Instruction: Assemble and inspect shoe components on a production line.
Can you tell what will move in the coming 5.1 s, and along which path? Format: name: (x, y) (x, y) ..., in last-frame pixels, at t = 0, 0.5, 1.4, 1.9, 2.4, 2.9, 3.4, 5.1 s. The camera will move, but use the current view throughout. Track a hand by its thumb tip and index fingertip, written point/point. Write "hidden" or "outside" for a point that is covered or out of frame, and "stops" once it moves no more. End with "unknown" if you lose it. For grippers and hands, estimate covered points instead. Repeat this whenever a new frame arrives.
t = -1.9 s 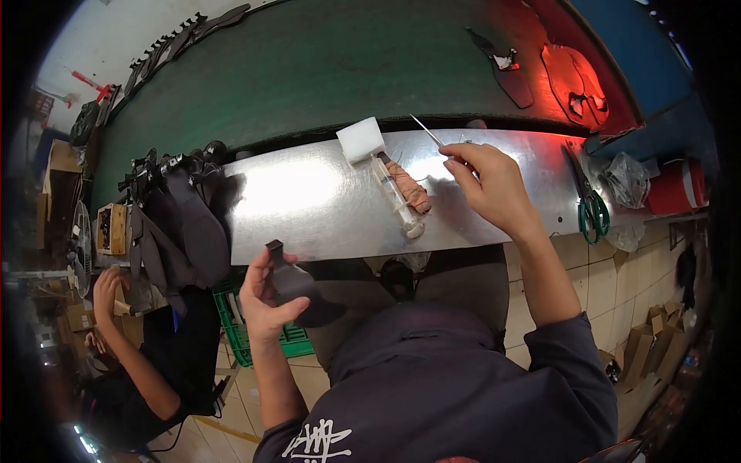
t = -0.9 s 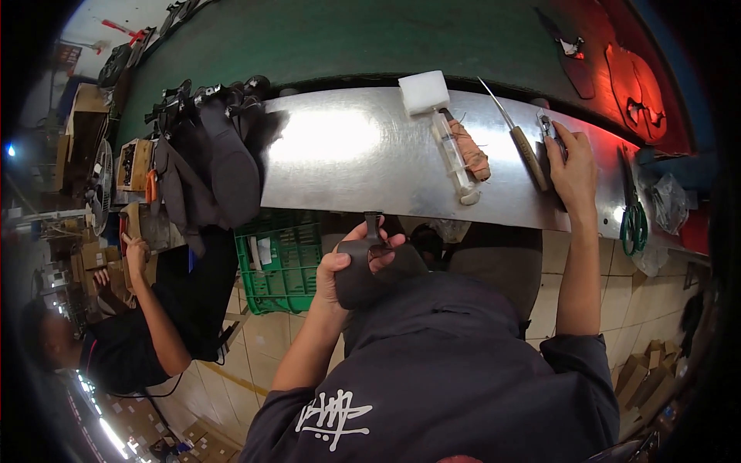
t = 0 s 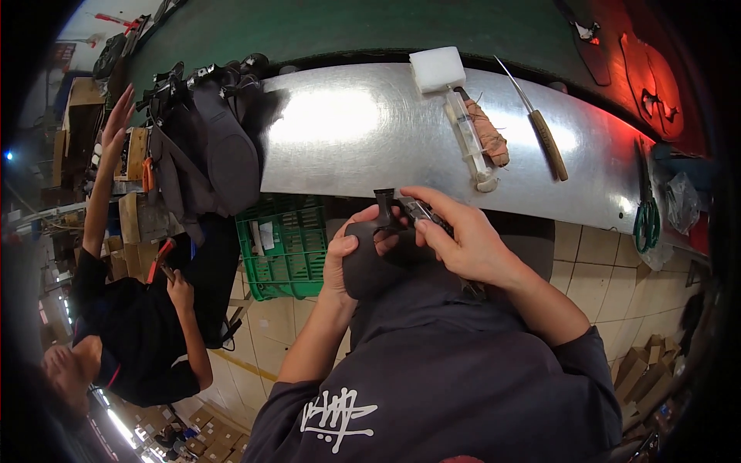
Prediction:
metal utility knife: (438, 229) (433, 223) (430, 218) stops
left hand: (352, 240)/(381, 206) (356, 237)/(379, 205) (359, 240)/(384, 207) (359, 239)/(381, 207) (362, 237)/(386, 207) (364, 238)/(386, 207) stops

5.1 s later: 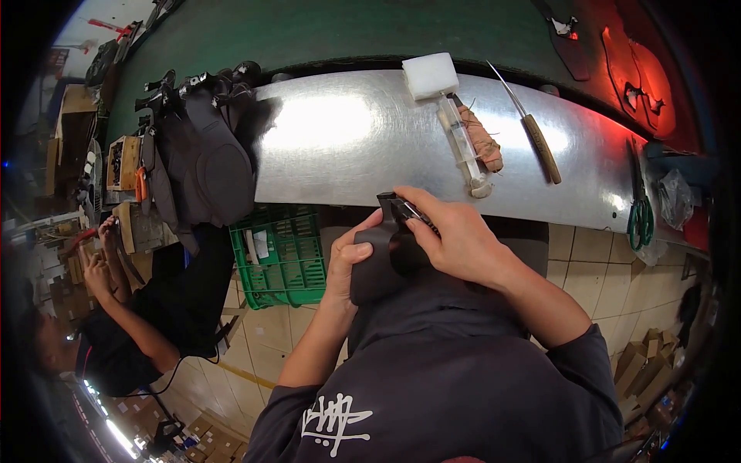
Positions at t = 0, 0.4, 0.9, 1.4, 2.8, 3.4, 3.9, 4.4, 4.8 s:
dark shoe insole with heel: (376, 257) (379, 255) (377, 257) (375, 251) (353, 246) (372, 238) (380, 237) (385, 238) (387, 236)
metal utility knife: (425, 222) (427, 216) (408, 215) (409, 207) (377, 286) (405, 293) (399, 296) stops
left hand: (365, 246)/(381, 210) (370, 249)/(382, 213) (370, 252)/(382, 218) (367, 245)/(368, 200) (308, 253)/(325, 257) (347, 259)/(361, 251) (352, 249)/(376, 249) stops
right hand: (414, 225)/(406, 191) (418, 220)/(403, 190) (415, 229)/(402, 196) (418, 222)/(399, 179) (358, 293)/(340, 262) (393, 309)/(385, 266) (384, 310)/(382, 263) (389, 306)/(386, 265) (391, 308)/(385, 262)

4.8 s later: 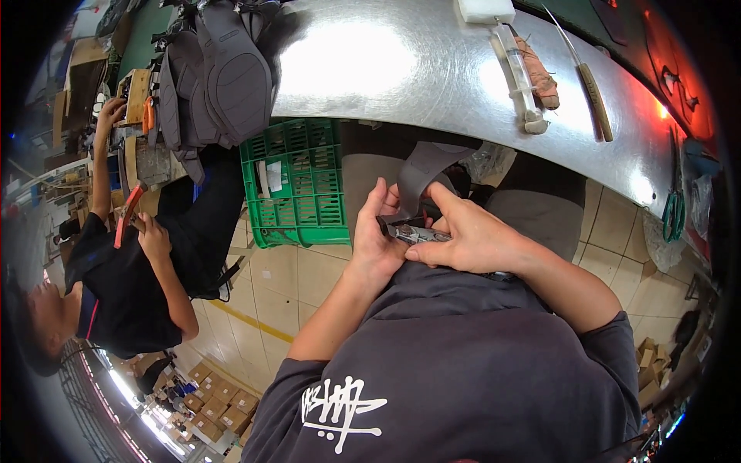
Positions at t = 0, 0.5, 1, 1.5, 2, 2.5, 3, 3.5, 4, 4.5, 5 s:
dark shoe insole with heel: (419, 169) (417, 168) (418, 169) (417, 169) (417, 170) (418, 170) (426, 176) (430, 175) stops
left hand: (378, 179)/(409, 184) (369, 178)/(407, 179) (369, 178)/(406, 179) (365, 181)/(403, 180) stops
right hand: (418, 250)/(416, 197) (415, 251)/(413, 196) (417, 248)/(413, 198) (419, 248)/(412, 201) (418, 251)/(418, 212) (420, 248)/(425, 204) (429, 254)/(410, 217) (429, 260)/(403, 226) (428, 262)/(402, 226) (427, 260)/(400, 223) (426, 247)/(401, 220)

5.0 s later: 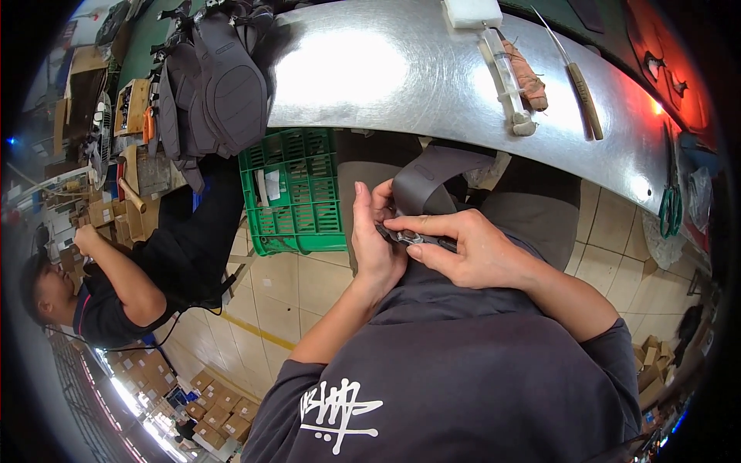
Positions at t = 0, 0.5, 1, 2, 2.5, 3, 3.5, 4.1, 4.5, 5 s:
metal utility knife: (433, 241) (434, 238) (431, 246) (431, 242) (435, 235) (434, 244) (432, 242) (437, 236) (437, 252) (423, 186)
left hand: (356, 184)/(404, 181) (351, 181)/(403, 177) (352, 183)/(401, 184) (352, 182)/(405, 180) (350, 177)/(401, 174) (348, 180)/(401, 178) (352, 181)/(409, 181) (348, 179)/(403, 178) (344, 183)/(397, 183) (436, 251)/(425, 200)
right hand: (419, 251)/(394, 225) (421, 248)/(395, 223) (422, 263)/(395, 226) (421, 258)/(394, 227) (420, 244)/(394, 220) (424, 259)/(396, 224) (420, 259)/(395, 226) (418, 241)/(392, 219) (435, 269)/(405, 231) (415, 197)/(415, 146)

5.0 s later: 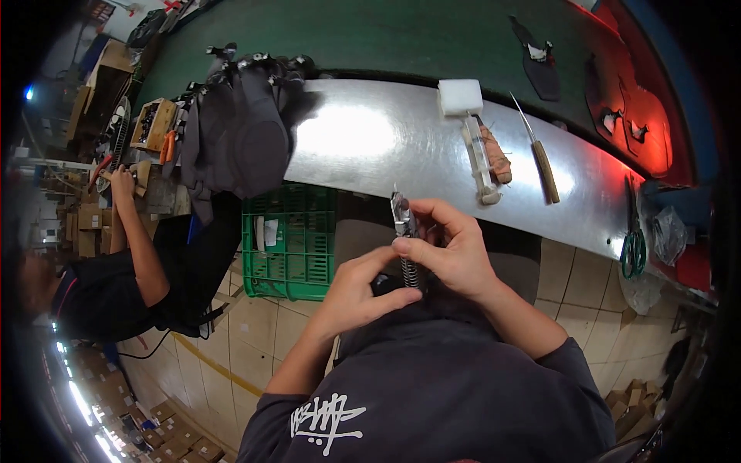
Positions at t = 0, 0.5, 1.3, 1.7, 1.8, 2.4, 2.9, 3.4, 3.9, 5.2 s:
metal utility knife: (406, 241) (417, 236) (444, 243) (442, 248) (442, 248) (445, 248) (444, 234) (451, 254) (448, 256) (461, 272)
left hand: (413, 293)/(406, 253) (424, 276)/(405, 259) (432, 282)/(417, 266) (422, 285)/(435, 266) (423, 285)/(437, 267) (428, 284)/(443, 267) (447, 269)/(421, 259) (448, 265)/(448, 258) (443, 264)/(452, 264) (459, 297)/(457, 292)
right hand: (400, 248)/(402, 210) (429, 216)/(426, 199) (474, 198)/(466, 191) (470, 203)/(466, 204) (471, 201)/(466, 204) (479, 192)/(472, 200) (460, 207)/(468, 197) (463, 224)/(457, 212) (458, 220)/(453, 212) (471, 247)/(486, 242)

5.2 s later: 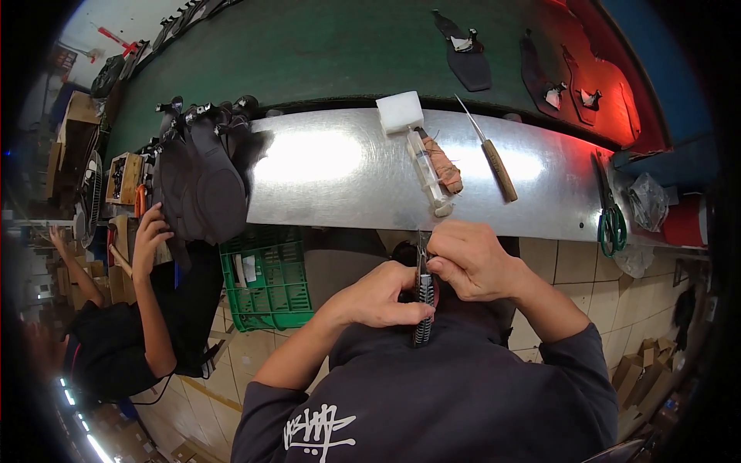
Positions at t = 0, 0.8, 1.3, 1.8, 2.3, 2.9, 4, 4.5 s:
dark shoe insole with heel: hidden (293, 297) (328, 265) (322, 276) (324, 277) (326, 275) stops
metal utility knife: (424, 289) (389, 239) (372, 272) (370, 242) (363, 232) stops
left hand: (426, 313)/(426, 307) (217, 188)/(296, 246) (280, 226)/(312, 204) (288, 221)/(322, 215) (295, 220)/(318, 209) stops
right hand: (427, 265)/(443, 258) (372, 260)/(358, 229) (347, 292)/(353, 277) (363, 249)/(349, 224) (349, 231)/(335, 211) stops

